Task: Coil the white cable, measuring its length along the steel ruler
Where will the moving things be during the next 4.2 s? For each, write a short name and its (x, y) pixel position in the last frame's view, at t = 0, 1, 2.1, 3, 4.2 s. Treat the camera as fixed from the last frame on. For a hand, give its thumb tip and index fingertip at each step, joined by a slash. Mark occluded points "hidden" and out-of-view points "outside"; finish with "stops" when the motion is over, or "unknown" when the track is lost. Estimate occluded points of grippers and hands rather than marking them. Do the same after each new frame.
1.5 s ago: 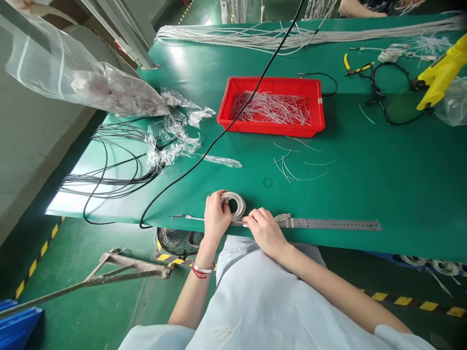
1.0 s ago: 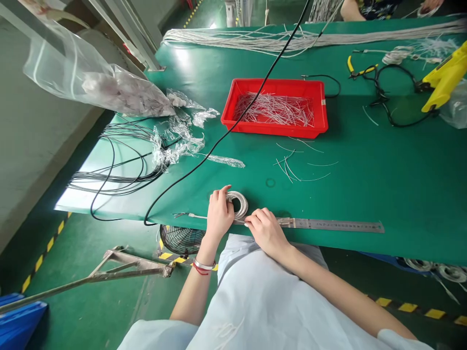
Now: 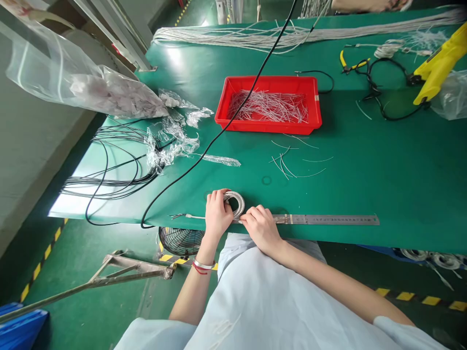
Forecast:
coiled white cable: (233, 205) (233, 205) (232, 208) (237, 207) (242, 208)
left hand: (224, 204)/(230, 194) (223, 202)/(231, 193) (233, 207)/(239, 196) (233, 190)/(242, 193) (249, 228)/(242, 223)
right hand: (243, 220)/(243, 221) (247, 221)/(246, 223) (248, 220)/(246, 221) (238, 210)/(238, 199) (253, 211)/(253, 216)

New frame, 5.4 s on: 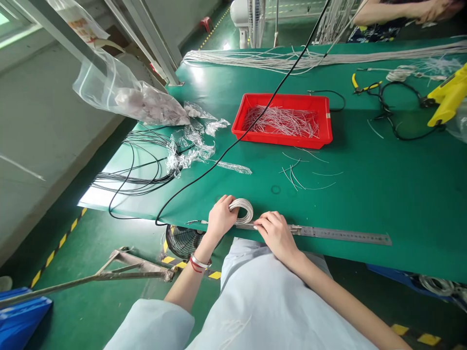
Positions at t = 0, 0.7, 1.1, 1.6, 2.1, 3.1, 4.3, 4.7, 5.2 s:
coiled white cable: (241, 211) (245, 213) (255, 207) (194, 186) (234, 211) (234, 209) (237, 210) stops
left hand: (235, 205)/(237, 207) (242, 215)/(241, 201) (250, 227)/(247, 220) (208, 202)/(207, 199) (229, 227)/(238, 217) (235, 225)/(235, 218) stops
right hand: (257, 226)/(255, 225) (251, 212)/(249, 205) (259, 202)/(257, 199) (264, 202)/(259, 199) (256, 232)/(251, 227) (253, 226)/(253, 227) (261, 228)/(255, 225) (263, 228)/(256, 224) (266, 227)/(258, 224)

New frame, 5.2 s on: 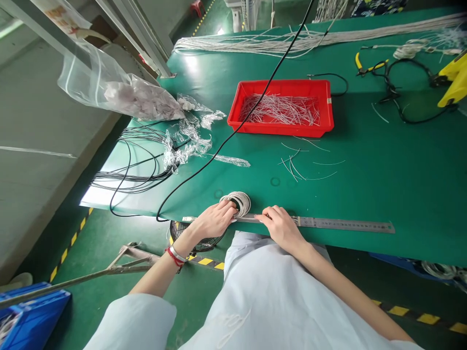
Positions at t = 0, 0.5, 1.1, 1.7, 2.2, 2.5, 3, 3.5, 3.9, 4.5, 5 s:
coiled white cable: (237, 204) (237, 204) (237, 204) (237, 204) (236, 205) (237, 205) (235, 205) (237, 204) (239, 204) (239, 204) (239, 187)
left hand: (233, 219)/(236, 214) (236, 220)/(236, 215) (238, 220)/(236, 211) (239, 220)/(233, 213) (235, 218)/(234, 215) (236, 219)/(236, 214) (235, 219)/(238, 211) (230, 219)/(235, 214) (233, 218)/(238, 213) (236, 221)/(238, 213) (231, 195)/(240, 197)
right hand: (265, 220)/(257, 217) (266, 220)/(256, 216) (260, 219)/(254, 217) (261, 220)/(254, 217) (248, 214)/(239, 208) (246, 213)/(240, 209) (245, 212)/(240, 208) (243, 214)/(240, 210) (254, 219)/(252, 211) (260, 221)/(259, 218) (262, 208)/(260, 199)

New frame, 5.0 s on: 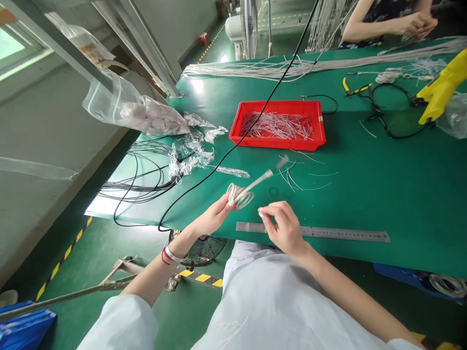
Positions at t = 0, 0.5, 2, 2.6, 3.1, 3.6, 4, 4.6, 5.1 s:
coiled white cable: (240, 195) (269, 193) (237, 213) stops
left hand: (232, 203)/(241, 205) (247, 191)/(254, 206) (205, 233)/(208, 238) (233, 210)/(235, 198) (231, 209)/(235, 198) (232, 208)/(235, 200) (231, 208)/(236, 204) stops
right hand: (262, 216)/(260, 206) (285, 194)/(272, 190) (235, 207)/(249, 209) (234, 207)/(247, 206) (258, 233)/(254, 230) (256, 233)/(253, 228) (257, 231)/(255, 230) (260, 230)/(257, 232) (254, 230)/(254, 219)

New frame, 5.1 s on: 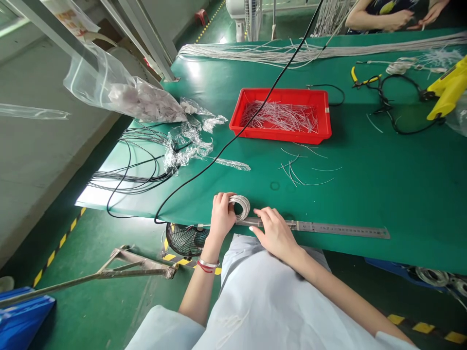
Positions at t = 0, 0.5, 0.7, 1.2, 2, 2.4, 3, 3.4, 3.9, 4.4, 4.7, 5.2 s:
coiled white cable: (239, 207) (238, 208) (235, 208) (241, 203) (251, 200) (261, 207) (268, 211) (272, 215) (269, 217) (268, 223) (275, 224) (275, 228)
white twist tie: hidden hidden hidden (288, 176) (272, 228) (273, 210) (275, 185) (280, 196) (282, 206) (278, 206) (286, 211) (285, 213)
left hand: (229, 204)/(236, 197) (230, 205)/(235, 194) (230, 198)/(237, 195) (235, 191)/(241, 188) (245, 184)/(247, 184) (261, 196)/(264, 191) (268, 204)/(272, 195) (277, 214)/(275, 200) (278, 218)/(275, 210) (284, 227)/(280, 218) (287, 227)/(284, 211) (287, 221)/(287, 216)
right hand: (254, 225)/(254, 213) (241, 207)/(244, 194) (245, 202)/(243, 194) (295, 184)/(293, 187) (305, 237)/(297, 245) (275, 210)/(272, 212) (285, 204)/(293, 209) (288, 195)/(301, 196) (282, 216)/(272, 196) (282, 210)/(278, 210) (287, 208)/(284, 215) (292, 220)/(289, 220)

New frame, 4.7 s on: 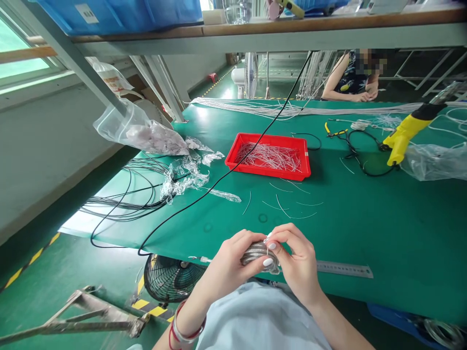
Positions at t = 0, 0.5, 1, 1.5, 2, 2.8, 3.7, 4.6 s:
coiled white cable: (258, 257) (258, 261) (265, 304) outside outside outside (260, 341) (272, 339)
white twist tie: (268, 244) (268, 246) (279, 292) hidden hidden hidden (270, 329) (274, 329)
left hand: (269, 259)/(268, 244) (268, 253)/(270, 249) (284, 315)/(283, 296) outside outside (259, 349)/(261, 343) outside/(271, 339) (271, 340)/(271, 331)
right hand: (269, 241)/(267, 247) (274, 253)/(270, 252) (287, 288)/(282, 292) outside unknown

